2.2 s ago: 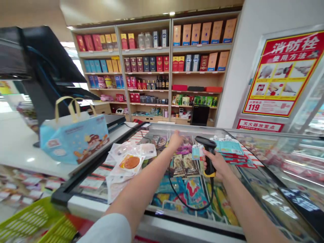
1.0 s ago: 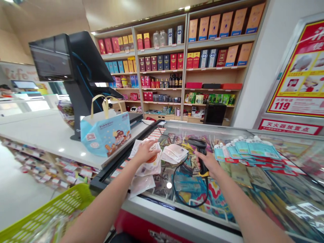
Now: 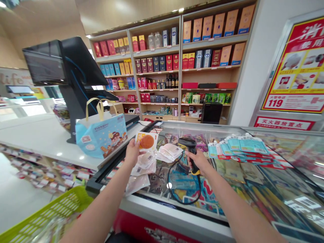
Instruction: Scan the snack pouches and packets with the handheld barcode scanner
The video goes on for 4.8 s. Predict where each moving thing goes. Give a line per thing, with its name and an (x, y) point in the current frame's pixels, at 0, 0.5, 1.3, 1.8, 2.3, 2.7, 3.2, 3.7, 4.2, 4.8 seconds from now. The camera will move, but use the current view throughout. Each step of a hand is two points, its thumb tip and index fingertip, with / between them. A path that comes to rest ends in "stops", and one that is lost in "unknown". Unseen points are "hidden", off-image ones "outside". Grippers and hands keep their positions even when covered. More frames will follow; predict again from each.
black and yellow barcode scanner: (191, 151) (192, 150) (192, 148) (195, 147) (195, 148) (193, 148) (189, 152) (189, 153) (193, 151) (280, 172)
clear packet with round orange snack: (147, 142) (160, 146) (183, 139) stops
clear packet with round orange snack: (171, 151) (171, 151) (171, 132) (171, 142) (177, 148) stops
clear packet with round orange snack: hidden hidden hidden hidden hidden (168, 138) (168, 138) (171, 140) (173, 141) (245, 159)
left hand: (143, 140)/(140, 142) (159, 141)/(160, 142) (173, 136)/(171, 134) (169, 140)/(169, 136) (167, 143)/(166, 142) (165, 137)/(164, 134) (167, 137)/(166, 135) unknown
right hand: (184, 152)/(188, 152) (185, 149)/(190, 151) (185, 149)/(188, 150) (188, 147)/(192, 149) (188, 147)/(193, 150) (186, 149)/(191, 149) (183, 155)/(188, 156) (182, 156)/(187, 157) (186, 152)/(191, 154) (264, 168)/(269, 170)

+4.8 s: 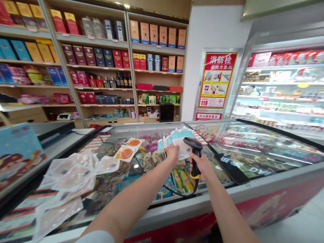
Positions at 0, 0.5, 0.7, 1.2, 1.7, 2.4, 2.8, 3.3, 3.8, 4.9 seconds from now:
black and yellow barcode scanner: (195, 153) (215, 159) (213, 158) (187, 152) (144, 146) (142, 151) (138, 156) (135, 159) (134, 159) (203, 155)
clear packet with round orange snack: (126, 154) (126, 154) (126, 154) (127, 155) (129, 157) (118, 154) (116, 151) (114, 150) (114, 150) (194, 155)
clear packet with round orange snack: (181, 148) (197, 153) (202, 155) (199, 160) stops
right hand: (187, 152)/(191, 153) (207, 155)/(212, 158) (206, 155)/(210, 158) (179, 151)/(183, 153) (136, 146)/(141, 148) (133, 154)/(140, 158) (130, 160)/(136, 159) (128, 165)/(135, 163) (128, 166)/(135, 163) (195, 154)/(199, 157)

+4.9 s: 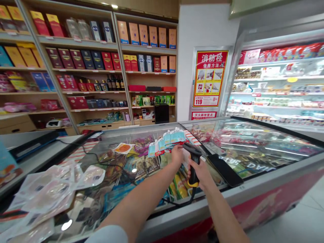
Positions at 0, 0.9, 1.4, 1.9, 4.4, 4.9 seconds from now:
black and yellow barcode scanner: (194, 159) (148, 155) (135, 154) (132, 156) (185, 160) (172, 160)
clear packet with round orange snack: (124, 148) (124, 150) (126, 151) (111, 152) hidden (190, 166)
left hand: (182, 152)/(182, 148) (124, 150)/(120, 149) (117, 153)/(116, 152) (115, 143)/(114, 145) unknown
right hand: (185, 158)/(191, 161) (139, 156)/(146, 157) (127, 156)/(134, 157) (123, 160)/(131, 160) (178, 159)/(181, 159) (164, 161)/(168, 160)

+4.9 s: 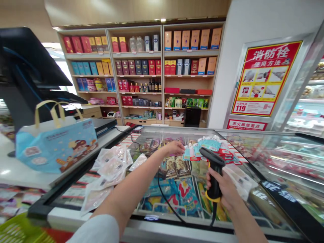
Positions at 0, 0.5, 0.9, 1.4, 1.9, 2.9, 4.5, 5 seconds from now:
black and yellow barcode scanner: (214, 169) (172, 160) (161, 159) (163, 162) (165, 162) (236, 175) (195, 164) (160, 156)
clear snack packet with white back: (139, 162) (145, 150) (150, 142) (152, 144) (155, 146) (215, 169) hidden hidden
right hand: (207, 168)/(208, 167) (164, 161)/(170, 164) (153, 159)/(159, 163) (154, 164)/(160, 164) (157, 163)/(163, 164) (225, 172)/(230, 176) (187, 163)/(192, 167) (152, 157)/(157, 161)

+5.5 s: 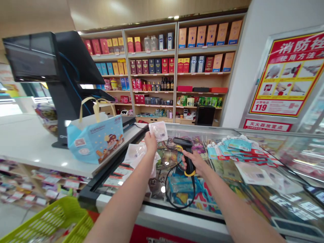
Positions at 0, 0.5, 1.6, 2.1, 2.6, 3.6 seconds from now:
black and yellow barcode scanner: (186, 151) (189, 153) (233, 159) (273, 174) (256, 167) (187, 149)
clear snack packet with white back: (158, 131) (167, 135) hidden (251, 164) (242, 173) (242, 173)
clear snack packet with white back: hidden (144, 159) (144, 159) (144, 159) (144, 159) (148, 149)
left hand: (152, 133)/(153, 133) (161, 139)/(163, 137) unknown
right hand: (181, 151)/(182, 153) (183, 153)/(186, 158) (225, 157)/(229, 162) (261, 168)/(264, 173) (245, 165)/(249, 169) (180, 149)/(185, 152)

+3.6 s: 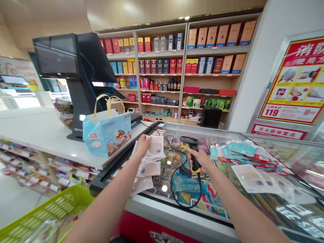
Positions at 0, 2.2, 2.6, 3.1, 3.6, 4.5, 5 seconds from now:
black and yellow barcode scanner: (193, 149) (280, 181) (283, 184) (230, 160) (193, 150) (191, 150) (189, 152)
clear snack packet with white back: (154, 146) hidden (247, 176) (250, 179) stops
clear snack packet with white back: hidden (151, 147) (151, 147) (151, 147) (152, 150) (170, 138) (170, 139)
right hand: (186, 148)/(191, 152) (266, 174)/(272, 180) (268, 176)/(274, 182) (220, 159)/(226, 164) (186, 148)/(191, 153) (184, 151)/(188, 153) (183, 153)/(188, 156)

